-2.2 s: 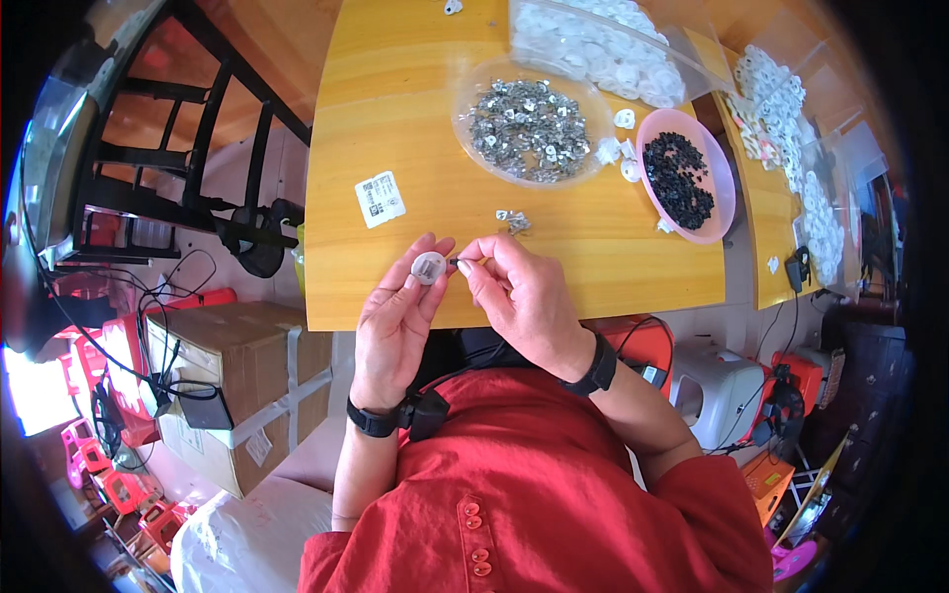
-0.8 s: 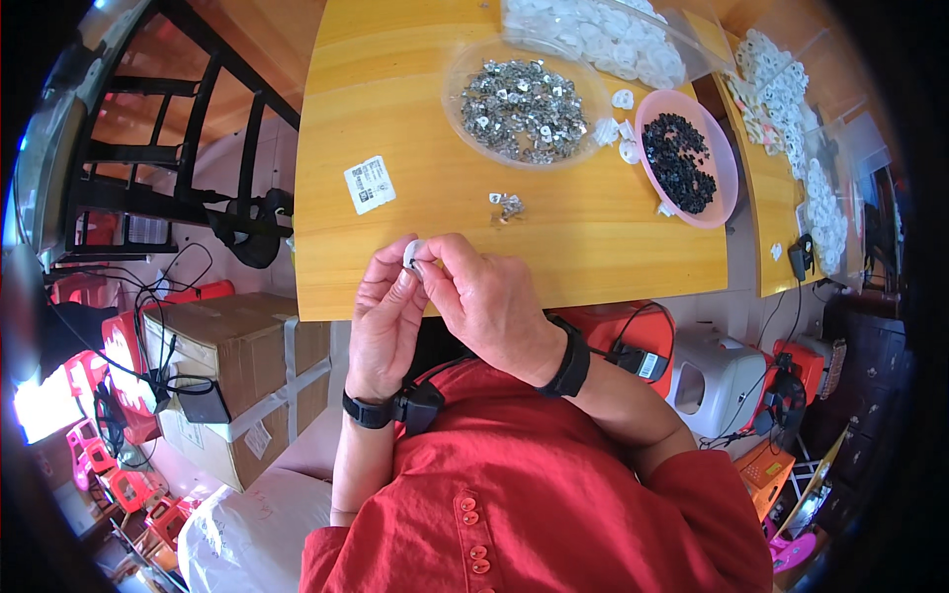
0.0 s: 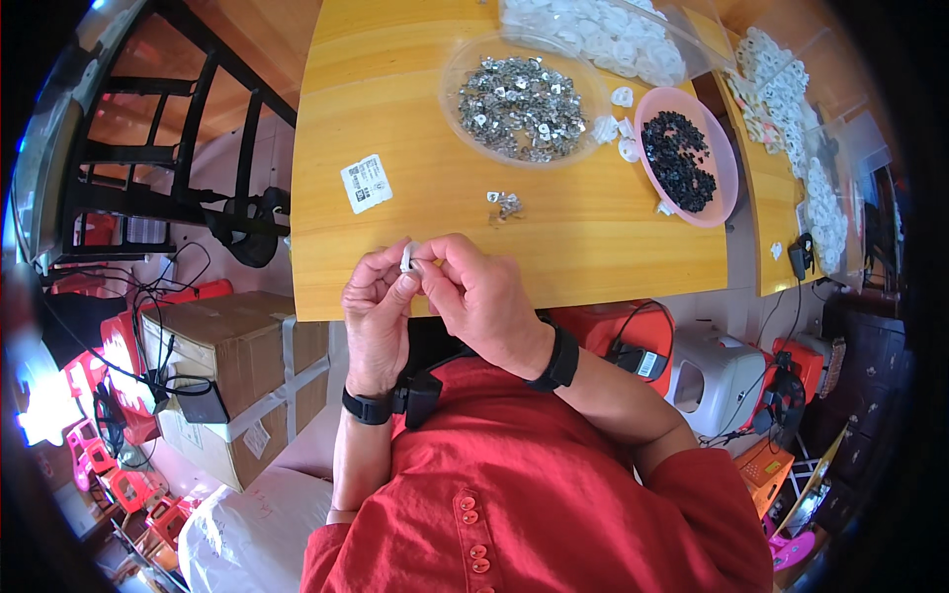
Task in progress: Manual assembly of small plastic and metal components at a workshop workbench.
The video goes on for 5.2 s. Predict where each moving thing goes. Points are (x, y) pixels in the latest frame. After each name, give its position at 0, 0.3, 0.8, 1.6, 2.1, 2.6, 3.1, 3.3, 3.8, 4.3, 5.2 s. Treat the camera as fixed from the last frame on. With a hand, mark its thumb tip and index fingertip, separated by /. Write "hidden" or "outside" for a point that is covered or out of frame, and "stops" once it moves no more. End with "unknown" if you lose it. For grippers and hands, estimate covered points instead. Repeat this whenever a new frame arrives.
white round plastic housing: (406, 258) (414, 263) (413, 261) hidden hidden (342, 282) (389, 60) stops
large clear plastic bowl: hidden (63, 413) (63, 413) (88, 418) (76, 426) (325, 83) (337, 87) stops
white round plastic housing: hidden hidden hidden hidden hidden hidden hidden hidden (612, 131) (602, 141) (435, 249)
left hand: (408, 275)/(401, 243) (423, 281)/(413, 249) (391, 285)/(385, 257) (343, 344)/(360, 302) (354, 323)/(365, 298) (299, 300)/(306, 258) (336, 144)/(314, 110) (447, 195)/(452, 180) (482, 232)/(492, 209) (455, 256)/(456, 222) (422, 250)/(437, 223)
right hand: (422, 273)/(427, 260) (430, 272)/(433, 265) (397, 289)/(396, 283) (111, 403)/(116, 401) (100, 440)/(105, 404) (382, 121)/(388, 116) (551, 254)/(525, 249) (604, 258)/(588, 253) (654, 187)/(656, 171) (608, 157)/(610, 153) (509, 197)/(507, 195)

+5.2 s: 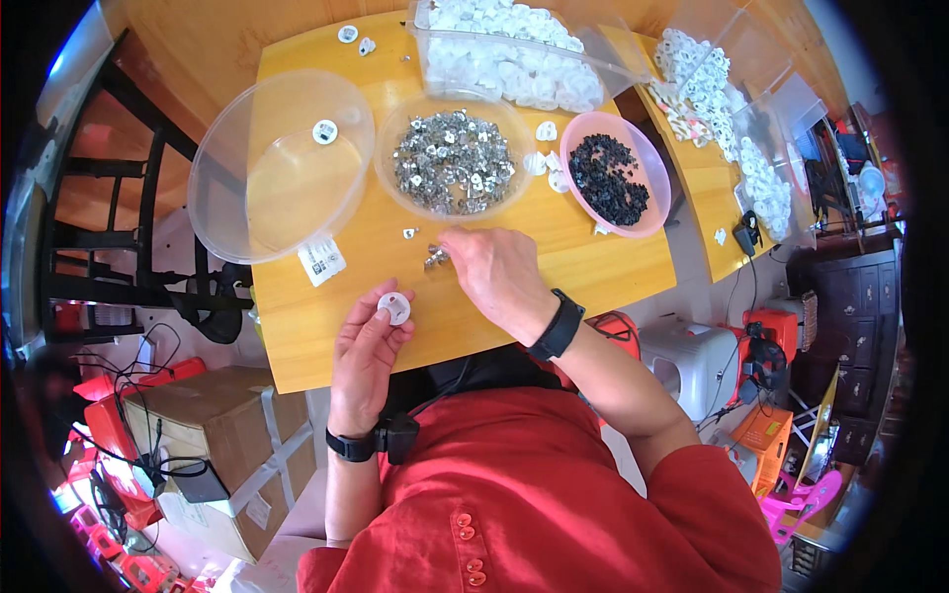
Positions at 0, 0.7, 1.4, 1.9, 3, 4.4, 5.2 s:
white round plastic housing: (393, 308) (377, 317) (379, 315) (394, 312) (398, 321) (407, 291) (411, 295)
small silver metal clip: hidden (400, 282) (406, 289) (419, 283) (415, 298) stops
left hand: (382, 311)/(391, 283) (385, 291)/(401, 286) (393, 295)/(399, 296) (374, 293)/(409, 288) (397, 309)/(403, 308) (387, 298)/(402, 263) (387, 299)/(399, 274)
right hand: (453, 248)/(451, 245) (408, 277)/(403, 284) (425, 285)/(421, 278) (434, 282)/(436, 280) (439, 290)/(433, 283) (433, 294)/(437, 288) (418, 299)/(429, 275)

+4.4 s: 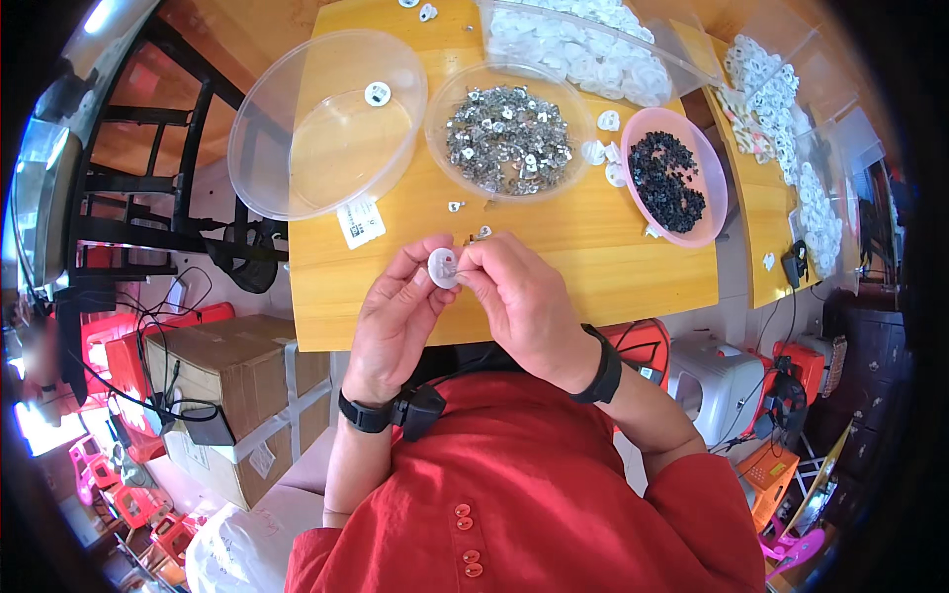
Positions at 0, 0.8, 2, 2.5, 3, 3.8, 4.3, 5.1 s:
white round plastic housing: (443, 267) (448, 271) (391, 253) (447, 251) (426, 268) (440, 277) (459, 274) (451, 282)
left hand: (422, 271)/(443, 237) (423, 271)/(439, 247) (390, 261)/(403, 245) (440, 260)/(456, 236) (414, 280)/(425, 247) (424, 278)/(442, 257) (457, 285)/(465, 257) (439, 280)/(447, 267)
right hand: (470, 274)/(475, 268) (454, 276)/(470, 254) (418, 262)/(415, 255) (465, 258)/(464, 256) (445, 266)/(442, 259) (458, 278)/(460, 271) (477, 274)/(474, 268) (477, 274)/(474, 270)

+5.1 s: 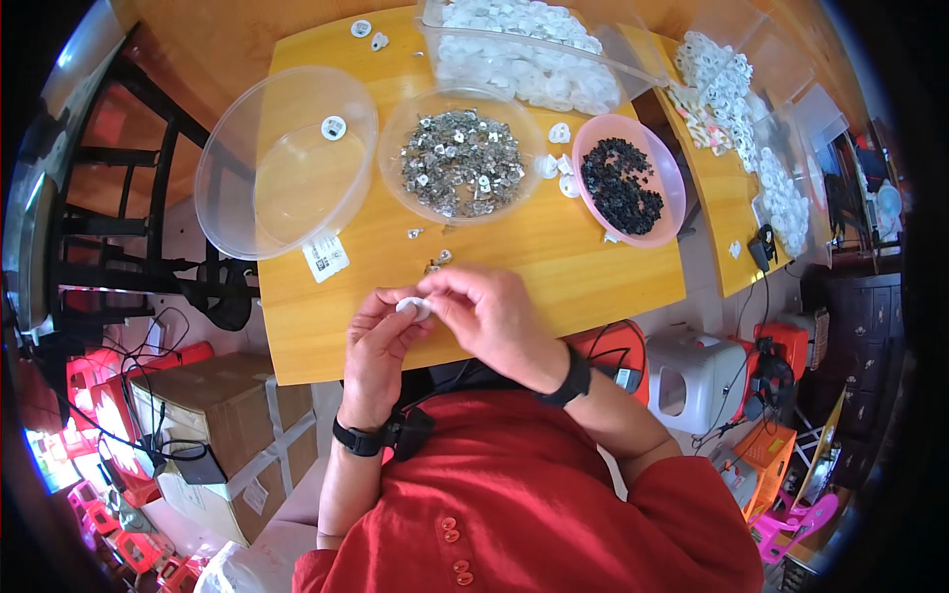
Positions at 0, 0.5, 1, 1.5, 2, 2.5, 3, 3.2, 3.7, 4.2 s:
white round plastic housing: (414, 308) (389, 302) (384, 305) (411, 310) (432, 294) (428, 298) (424, 302) (423, 304) (432, 315) hidden
small silver metal clip: (401, 303) (389, 303) (383, 306) (411, 311) (432, 296) (428, 300) (424, 303) (423, 305) hidden hidden
handful of black cross-shaped pieces: hidden hidden hidden (609, 179) (618, 175) (472, 262) stops
small black cross-shaped piece: hidden hidden hidden hidden hidden hidden (516, 245) (516, 245) (523, 244) (443, 302)
left hand: (403, 308)/(410, 294) (360, 300)/(381, 281) (357, 302)/(379, 283) (380, 302)/(399, 287) (413, 286)/(421, 259) unknown
right hand: (437, 299)/(434, 294) (479, 263)/(473, 253) (485, 271)/(483, 257) (610, 191)/(604, 169) (615, 177)/(607, 163) (487, 266)/(483, 261) (535, 250)/(531, 235) (535, 250)/(532, 235) (530, 248)/(533, 243) (461, 299)/(455, 293)

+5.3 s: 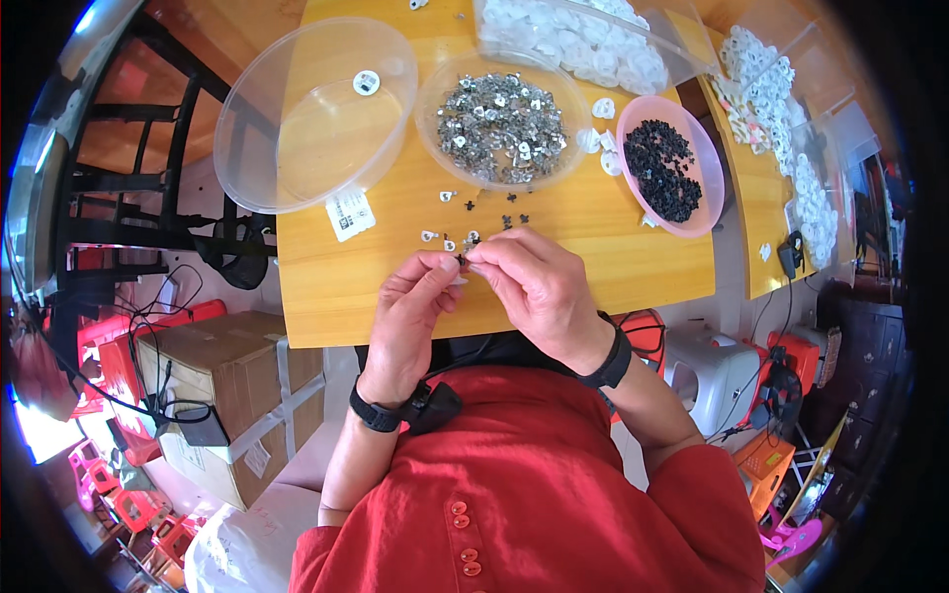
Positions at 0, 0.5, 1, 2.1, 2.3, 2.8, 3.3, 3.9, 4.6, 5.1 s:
white round plastic housing: (457, 279) (458, 281) (459, 283) (465, 280) (464, 276) (461, 266) (434, 260) (435, 259) (422, 264) (428, 269)
small black cross-shaped piece: (463, 261) (472, 266) (466, 260) (472, 262) (467, 264) (451, 254) (435, 270) (446, 262) (437, 274) hidden
left hand: (444, 267)/(455, 263) (459, 271)/(473, 272) (448, 267)/(465, 266) (457, 267)/(459, 267) (453, 269)/(456, 269) (420, 261)/(446, 257) (401, 264)/(430, 243) (413, 264)/(435, 243) (415, 278)/(425, 257) (433, 284)/(432, 259)
right hand: (488, 267)/(484, 258) (491, 265)/(484, 255) (490, 266)/(488, 256) (489, 269)/(491, 264) (491, 272)/(482, 266) (474, 258)/(477, 253) (454, 279)/(462, 276) (464, 271)/(467, 266) (453, 281)/(466, 280) (456, 289)/(463, 280)

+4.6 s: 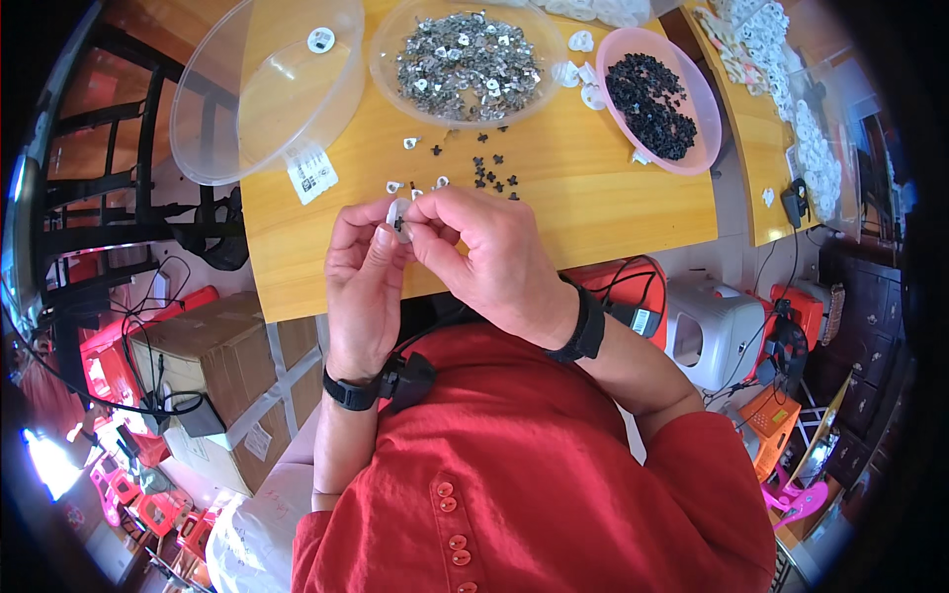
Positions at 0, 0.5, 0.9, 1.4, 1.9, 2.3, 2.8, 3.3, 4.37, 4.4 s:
white round plastic housing: (397, 219) (405, 225) (411, 211) (257, 72) stops
white round plastic housing: (565, 74) (565, 74) (565, 74) (565, 74) (567, 87) (512, 187) (420, 235) (380, 253) stops
left hand: (379, 231)/(388, 208) (399, 237)/(395, 209) (394, 213)/(396, 194) (365, 164)/(388, 143) (447, 223)/(458, 209) (479, 208)/(485, 174) (414, 253)/(416, 217) (364, 248)/(366, 248) (356, 226)/(376, 218) (358, 226)/(380, 217)
right hand: (418, 231)/(433, 228) (423, 239)/(430, 229) (449, 227)/(447, 209) (610, 104)/(606, 97) (581, 88)/(578, 89) (537, 182)/(512, 182) (450, 218)/(434, 237) (461, 223)/(468, 225) (386, 214)/(378, 206) (388, 220)/(377, 211)

